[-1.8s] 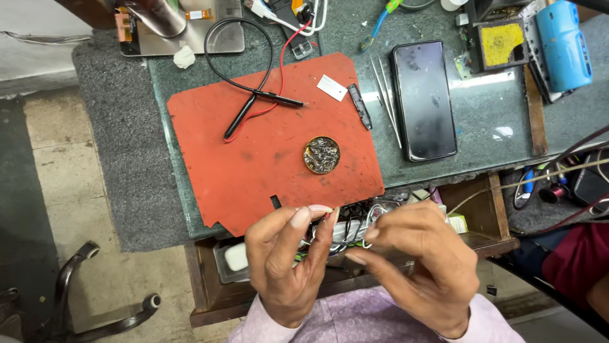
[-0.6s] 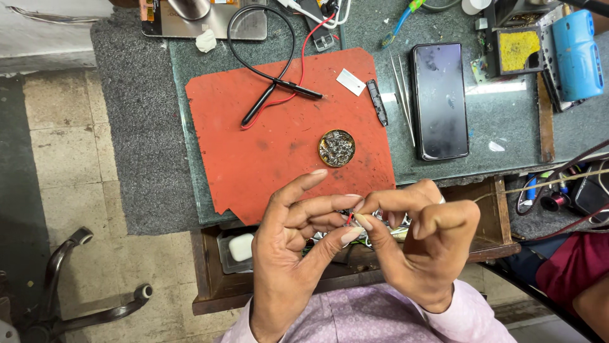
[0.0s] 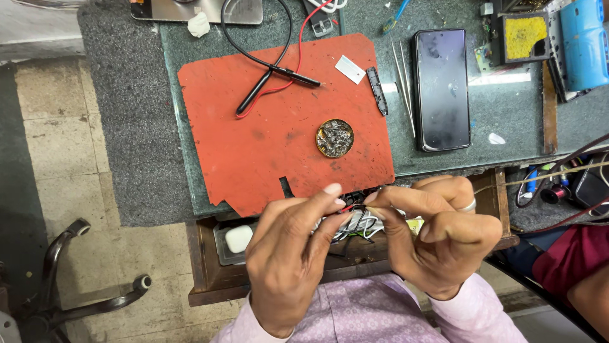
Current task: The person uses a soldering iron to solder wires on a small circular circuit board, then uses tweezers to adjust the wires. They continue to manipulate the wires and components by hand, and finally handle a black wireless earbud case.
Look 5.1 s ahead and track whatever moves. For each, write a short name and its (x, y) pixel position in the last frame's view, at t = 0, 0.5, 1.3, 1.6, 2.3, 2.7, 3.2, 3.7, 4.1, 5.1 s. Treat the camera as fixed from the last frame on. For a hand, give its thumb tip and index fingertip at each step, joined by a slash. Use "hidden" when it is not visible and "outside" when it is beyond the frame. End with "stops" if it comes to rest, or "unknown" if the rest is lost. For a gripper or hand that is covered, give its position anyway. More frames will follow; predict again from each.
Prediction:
small earbud with red wire: (346, 209) (350, 213) (351, 217) (345, 215) (347, 214) (348, 215) (342, 213) (349, 217) (358, 221) (352, 229)
left hand: (343, 216)/(330, 183) (342, 222)/(332, 187) (348, 228)/(340, 210) (339, 222)/(335, 209) (337, 223)/(335, 210) (338, 222)/(337, 211) (333, 220)/(331, 209) (335, 220)/(339, 212) (352, 236)/(349, 221) (350, 244)/(346, 215)
right hand: (378, 203)/(432, 244) (374, 212)/(419, 206) (365, 221)/(412, 241) (371, 216)/(417, 204) (363, 227)/(412, 209) (363, 228)/(410, 216) (379, 216)/(411, 210) (363, 213)/(395, 199) (371, 206)/(411, 221) (370, 208)/(420, 244)

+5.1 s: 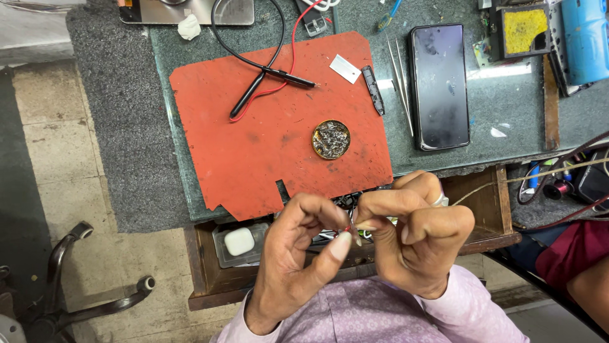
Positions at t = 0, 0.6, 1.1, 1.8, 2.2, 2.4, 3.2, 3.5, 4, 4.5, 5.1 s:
small earbud with red wire: (346, 231) (344, 234) (342, 237) (342, 219) (348, 227) (341, 222) (338, 230) (338, 230) (338, 218) (342, 228) hidden
left hand: (346, 246)/(340, 216) (341, 229)/(343, 216) (329, 222)/(332, 203) (330, 218)/(334, 209) (343, 228)/(339, 190) (349, 227)/(342, 198) (325, 223)/(326, 215) (317, 217)/(316, 202) (340, 230)/(331, 197) (333, 233)/(332, 214) (337, 229)/(332, 200)
right hand: (364, 208)/(417, 244) (360, 213)/(422, 219) (359, 214)/(417, 214) (358, 211)/(413, 203) (357, 207)/(412, 200) (354, 208)/(411, 203) (353, 210)/(406, 205) (354, 207)/(409, 207) (352, 210)/(401, 210) (352, 209)/(400, 208) (347, 214)/(399, 215)

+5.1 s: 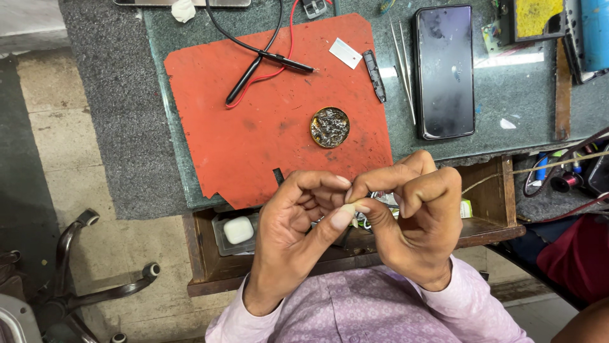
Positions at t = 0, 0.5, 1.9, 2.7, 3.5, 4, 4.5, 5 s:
small earbud with red wire: hidden hidden (326, 220) hidden hidden (326, 214) (352, 223) (338, 220)
left hand: (343, 214)/(340, 185) (336, 211)/(325, 193) (344, 223)/(314, 193) (325, 208)/(284, 178) (355, 214)/(320, 203) (346, 214)/(303, 185) (348, 214)/(347, 194) (359, 225)/(355, 203)
right hand: (355, 200)/(408, 202) (365, 195)/(418, 194) (363, 227)/(421, 197) (410, 174)/(449, 162) (382, 213)/(379, 196) (371, 212)/(380, 197) stops

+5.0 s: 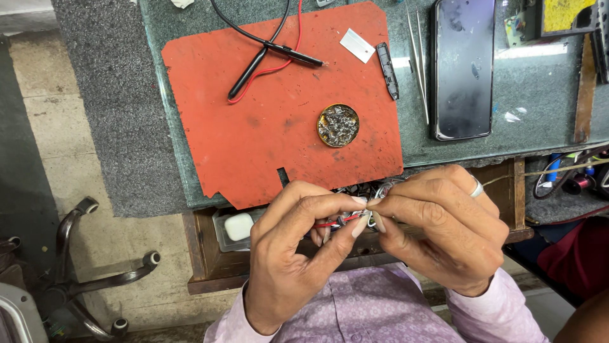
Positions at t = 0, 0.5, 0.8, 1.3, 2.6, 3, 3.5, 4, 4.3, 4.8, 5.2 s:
small earbud with red wire: (338, 221) (328, 227) (352, 215) hidden (337, 231) (352, 209) (338, 230) (334, 229) (344, 209) (345, 213) (335, 219)
left hand: (361, 226)/(356, 203) (355, 225)/(352, 210) (342, 214)/(341, 208) (350, 224)/(349, 180) (345, 220)/(357, 199) (338, 214)/(345, 185) (339, 215)/(353, 190) (331, 212)/(349, 190) (341, 216)/(344, 190) (341, 220)/(345, 206) (336, 218)/(338, 206)
right hand: (372, 215)/(384, 198) (368, 215)/(379, 198) (364, 216)/(376, 201) (367, 210)/(379, 196) (360, 211)/(376, 198) (361, 213)/(375, 197) (356, 212)/(367, 197) (353, 211)/(362, 199) (358, 208)/(365, 198) (357, 208)/(366, 197) (360, 202)/(368, 191)

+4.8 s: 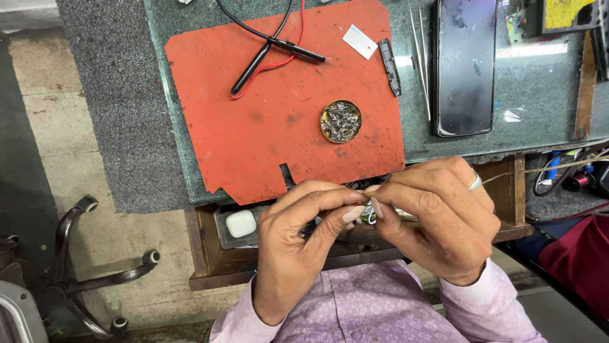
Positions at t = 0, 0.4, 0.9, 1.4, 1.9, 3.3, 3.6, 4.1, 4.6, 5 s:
small earbud with red wire: (360, 204) (349, 209) (334, 216) (334, 214) (329, 212) (317, 205) hidden hidden hidden hidden
metal tweezers: (421, 61) (421, 61) (421, 61) (421, 61) (421, 61) (470, 162) (489, 185) (453, 233) (456, 230) (459, 227)
left hand: (354, 210)/(359, 197) (350, 208)/(353, 196) (361, 208)/(360, 194) (362, 210)/(361, 196) (359, 207)/(356, 196) (346, 193)/(341, 184) (342, 195)/(340, 186) (343, 193)/(338, 188) (351, 197)/(342, 189) (352, 194)/(345, 185)
right hand: (371, 199)/(382, 187) (375, 193)/(386, 181) (393, 204)/(387, 193) (383, 209)/(390, 195) (396, 203)/(398, 184) (461, 152)/(472, 148) (427, 165)/(436, 149) (391, 208)/(413, 199) (395, 205)/(414, 196) (394, 201)/(415, 193)

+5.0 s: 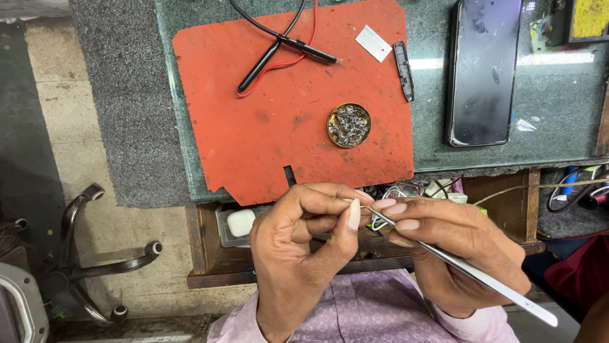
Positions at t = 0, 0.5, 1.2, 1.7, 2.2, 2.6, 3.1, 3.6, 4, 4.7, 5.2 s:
metal tweezers: (459, 263) (456, 272) (455, 283) (458, 282) (460, 280) (465, 275) (465, 268) (473, 275) (468, 274) (466, 276) (461, 277)
left hand: (353, 215)/(346, 206) (354, 216)/(352, 206) (366, 215)/(352, 197) (359, 208)/(347, 199) (390, 251)/(371, 172) (361, 217)/(365, 200) (358, 215)/(361, 201) (364, 215)/(363, 199) (368, 215)/(365, 200) (367, 216)/(363, 203) (362, 213)/(361, 199)
right hand: (395, 224)/(415, 217) (395, 223)/(406, 219) (393, 232)/(407, 225) (394, 233)/(409, 223) (399, 224)/(412, 222) (407, 219)/(421, 218) (408, 224)/(428, 219) (407, 223)/(435, 222) (404, 224)/(428, 221) (401, 224)/(422, 224) (399, 230)/(418, 229)

